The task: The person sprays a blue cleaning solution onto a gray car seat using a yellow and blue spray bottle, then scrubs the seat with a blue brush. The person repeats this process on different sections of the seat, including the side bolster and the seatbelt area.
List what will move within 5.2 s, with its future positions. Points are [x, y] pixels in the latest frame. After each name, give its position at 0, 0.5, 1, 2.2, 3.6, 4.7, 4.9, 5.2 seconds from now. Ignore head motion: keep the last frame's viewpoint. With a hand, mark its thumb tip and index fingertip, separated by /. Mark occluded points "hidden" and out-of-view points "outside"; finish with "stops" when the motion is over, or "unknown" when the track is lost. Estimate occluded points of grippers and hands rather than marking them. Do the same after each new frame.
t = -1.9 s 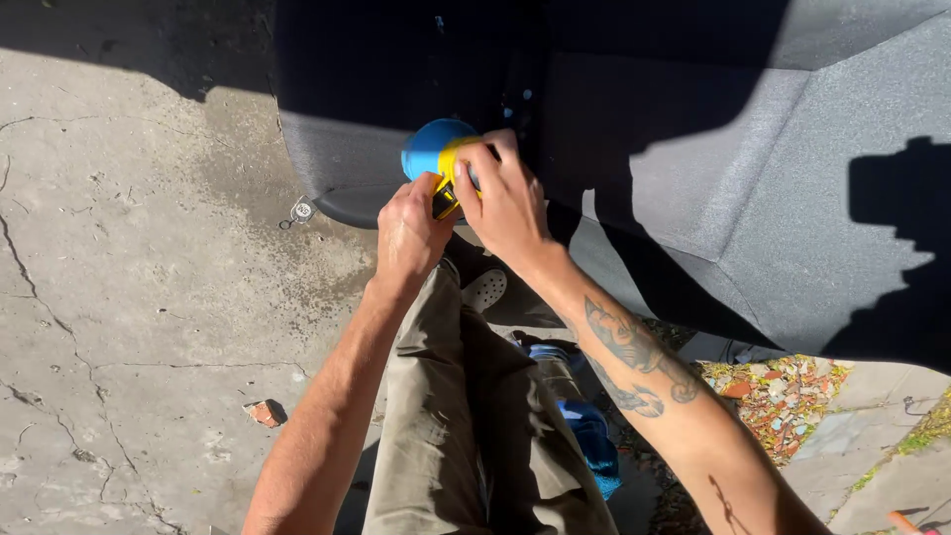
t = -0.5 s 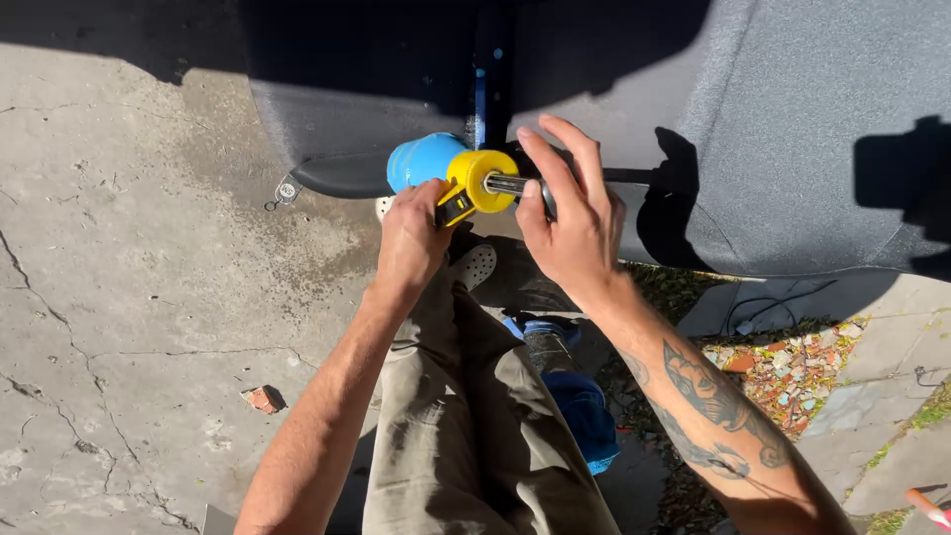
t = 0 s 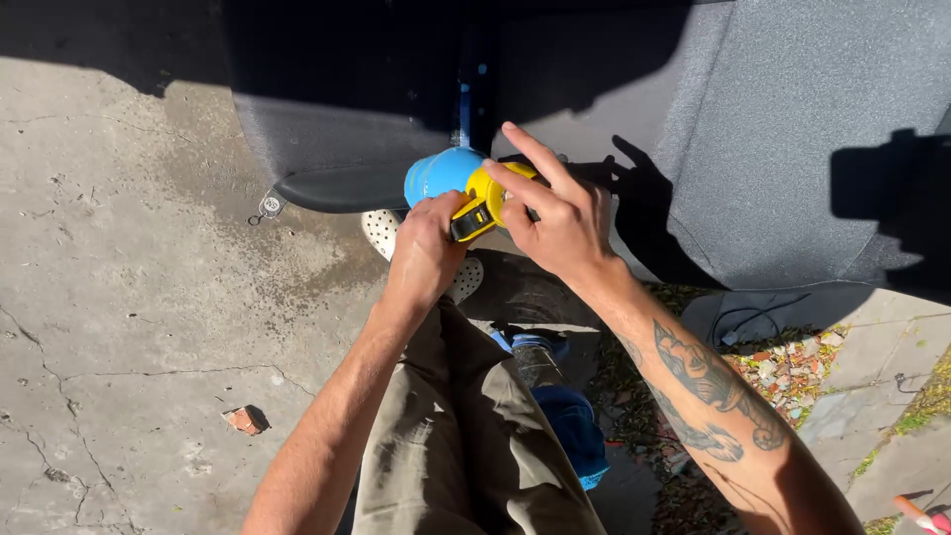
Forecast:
yellow and blue pump spray bottle: [467, 184] [469, 187] [473, 202] [466, 203] [456, 144] [431, 70] [419, 66] [421, 82]
left hand: [477, 237]/[473, 213] [466, 248]/[486, 225] [467, 258]/[482, 231] [469, 258]/[475, 226] [450, 179]/[452, 192] [427, 107]/[437, 112] [415, 100]/[430, 108] [408, 114]/[424, 123]
right hand: [520, 186]/[490, 170] [524, 216]/[506, 198] [583, 206]/[569, 172] [560, 192]/[544, 161] [516, 280]/[525, 249] [505, 257]/[512, 225] [501, 259]/[507, 228] [496, 266]/[498, 235]

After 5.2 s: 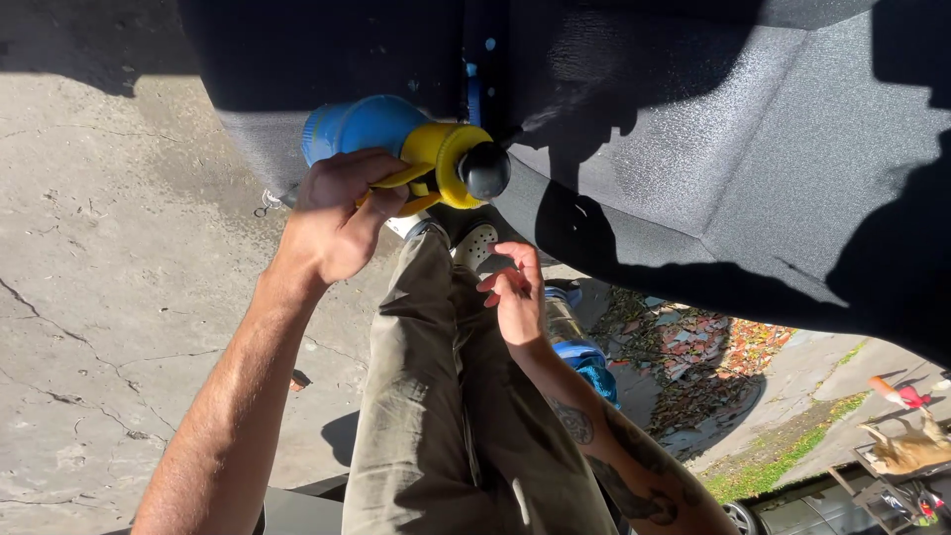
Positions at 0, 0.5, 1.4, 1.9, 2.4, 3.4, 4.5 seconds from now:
yellow and blue pump spray bottle: [401, 150] [452, 227] [472, 241] [415, 238] [387, 215] [362, 142] [367, 161]
left hand: [392, 194]/[411, 192] [456, 286]/[460, 280] [482, 296]/[481, 293] [429, 284]/[435, 273] [404, 253]/[407, 250] [383, 160]/[393, 156] [365, 203]/[375, 201]
right hand: [500, 282]/[500, 249] [498, 292]/[488, 285] [520, 303]/[520, 297] [520, 301]/[505, 273] [522, 289]/[507, 267] [522, 283]/[513, 258] [546, 217]/[539, 187]

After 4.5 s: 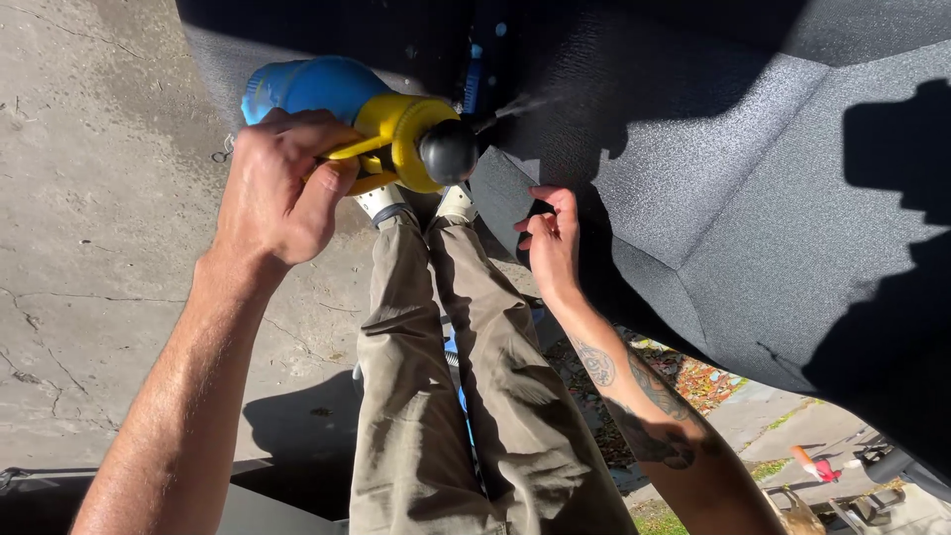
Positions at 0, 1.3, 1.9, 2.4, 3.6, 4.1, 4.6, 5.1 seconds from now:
yellow and blue pump spray bottle: [358, 119] [424, 151] [377, 230] [332, 86] [304, 19] [380, 94] stops
blue scrub brush: [473, 86] [473, 86] [473, 86] [479, 84] [463, 178] [606, 215] [737, 87] [806, 17]
left hand: [346, 167]/[358, 167] [390, 242]/[417, 189] [396, 291]/[401, 275] [347, 145]/[357, 146] [324, 103]/[277, 68] [597, 207]/[568, 165] [716, 107]/[705, 55] [736, 61]/[714, 25]
right hand: [536, 223]/[535, 189] [521, 239]/[521, 201] [468, 257]/[480, 235] [419, 148]/[437, 134] [490, 196]/[482, 195] [624, 219]/[652, 256] outside outside

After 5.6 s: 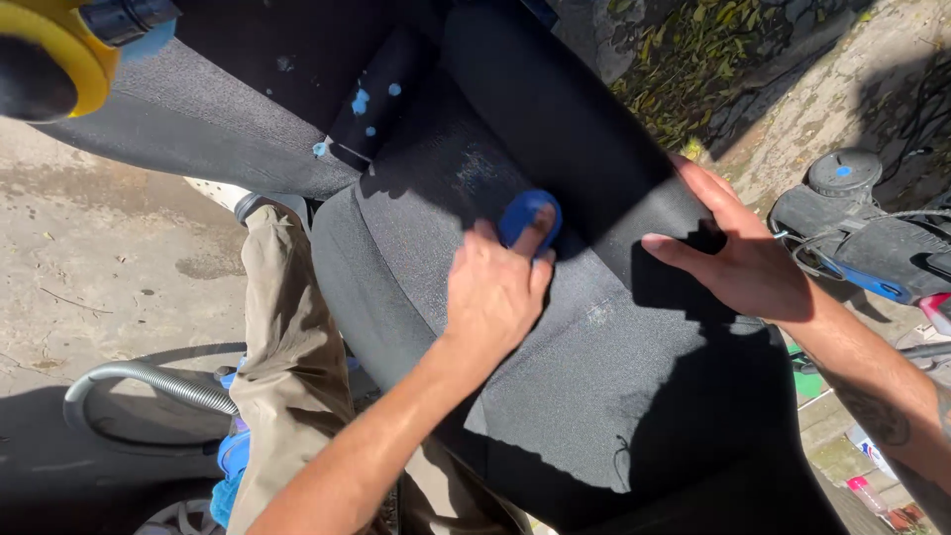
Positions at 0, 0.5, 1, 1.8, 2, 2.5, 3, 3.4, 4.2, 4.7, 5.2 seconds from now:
blue scrub brush: [523, 232] [596, 307] [535, 295] [510, 342] [393, 226] [414, 276] [451, 356] [406, 299] [335, 195] [347, 179] [386, 202]
left hand: [548, 256]/[547, 212] [620, 344]/[631, 294] [561, 314]/[568, 274] [533, 372]/[536, 334] [415, 231]/[401, 204] [436, 277]/[420, 255] [477, 377]/[471, 338] [436, 310]/[426, 273] [363, 218]/[377, 213] [396, 205]/[379, 184] [442, 244]/[428, 210]
right hand: [653, 248]/[655, 157] [644, 232]/[643, 150] [648, 236]/[643, 164] [645, 231]/[638, 156] [648, 237]/[637, 155] [647, 240]/[646, 164] [649, 236]/[651, 157] [648, 235]/[648, 155] [661, 251]/[660, 169] [664, 244]/[672, 160] [671, 232]/[692, 147]

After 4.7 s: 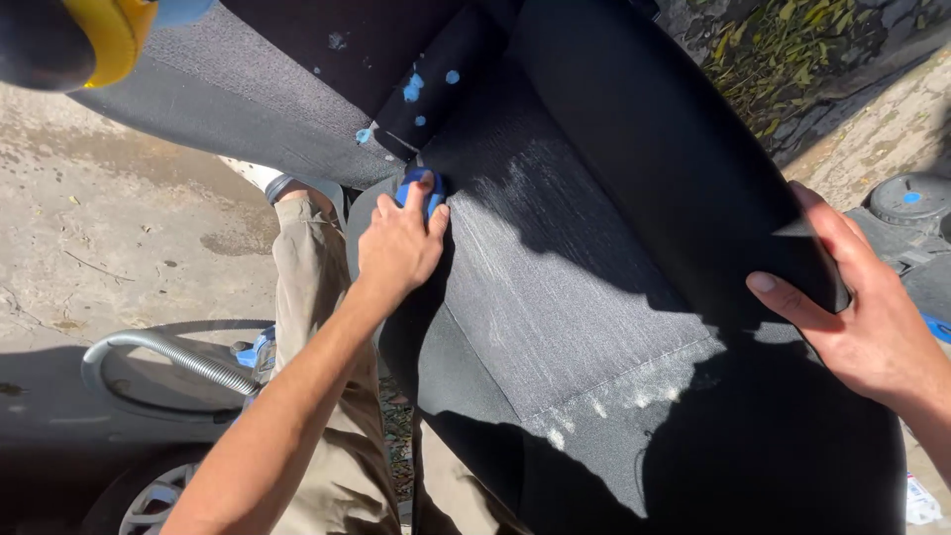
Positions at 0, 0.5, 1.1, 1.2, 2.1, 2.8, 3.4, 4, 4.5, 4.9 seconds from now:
blue scrub brush: [419, 198] [470, 238] [497, 277] [437, 174] [448, 170] [574, 305] [525, 153] [482, 103] [480, 99] [500, 117]
left hand: [444, 206]/[425, 181] [494, 258]/[480, 217] [517, 293]/[510, 258] [452, 189]/[438, 152] [465, 173]/[446, 147] [596, 328]/[607, 283] [546, 165]/[536, 124] [502, 104]/[482, 77] [500, 102]/[484, 74] [520, 123]/[506, 89]
right hand: [759, 290]/[783, 196] [771, 279]/[809, 183] [757, 288]/[783, 196] [758, 291]/[781, 199] [759, 296]/[768, 207] [767, 286]/[782, 193] [761, 279]/[796, 192] [791, 284]/[822, 198] [795, 297]/[822, 208] [799, 292]/[819, 203]

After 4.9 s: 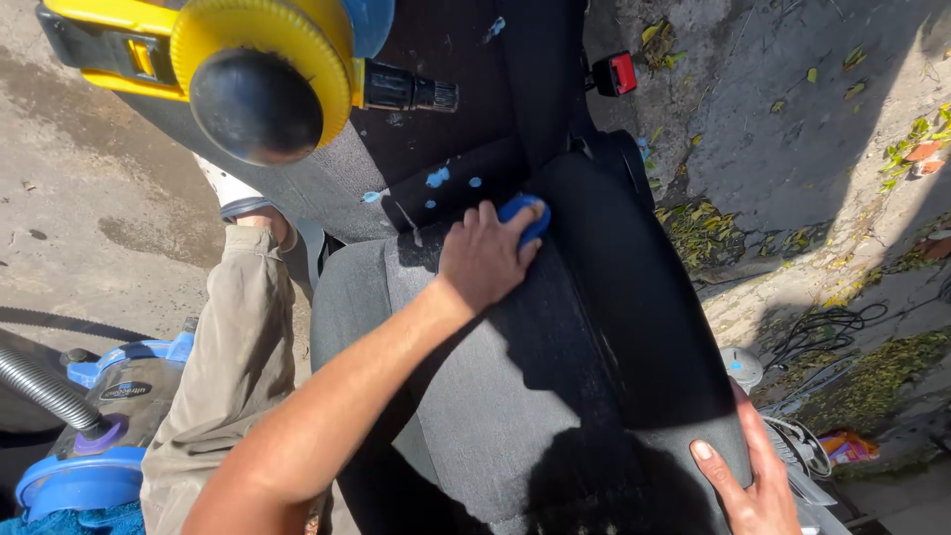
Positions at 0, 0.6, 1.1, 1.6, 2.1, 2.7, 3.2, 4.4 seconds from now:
blue scrub brush: [519, 221] [502, 187] [482, 202] [432, 219] [402, 230] [484, 203] [510, 183] [420, 257]
left hand: [534, 234]/[533, 202] [516, 194]/[507, 171] [494, 209]/[488, 188] [444, 230]/[441, 209] [412, 237]/[408, 216] [496, 215]/[494, 189] [526, 192]/[523, 169] [440, 266]/[432, 237]
right hand: [697, 451]/[721, 388] [699, 460]/[722, 392] [699, 466]/[726, 398] [700, 468]/[728, 402] [701, 465]/[728, 399] [692, 471]/[722, 403] [677, 450]/[704, 387] [688, 447]/[712, 384]

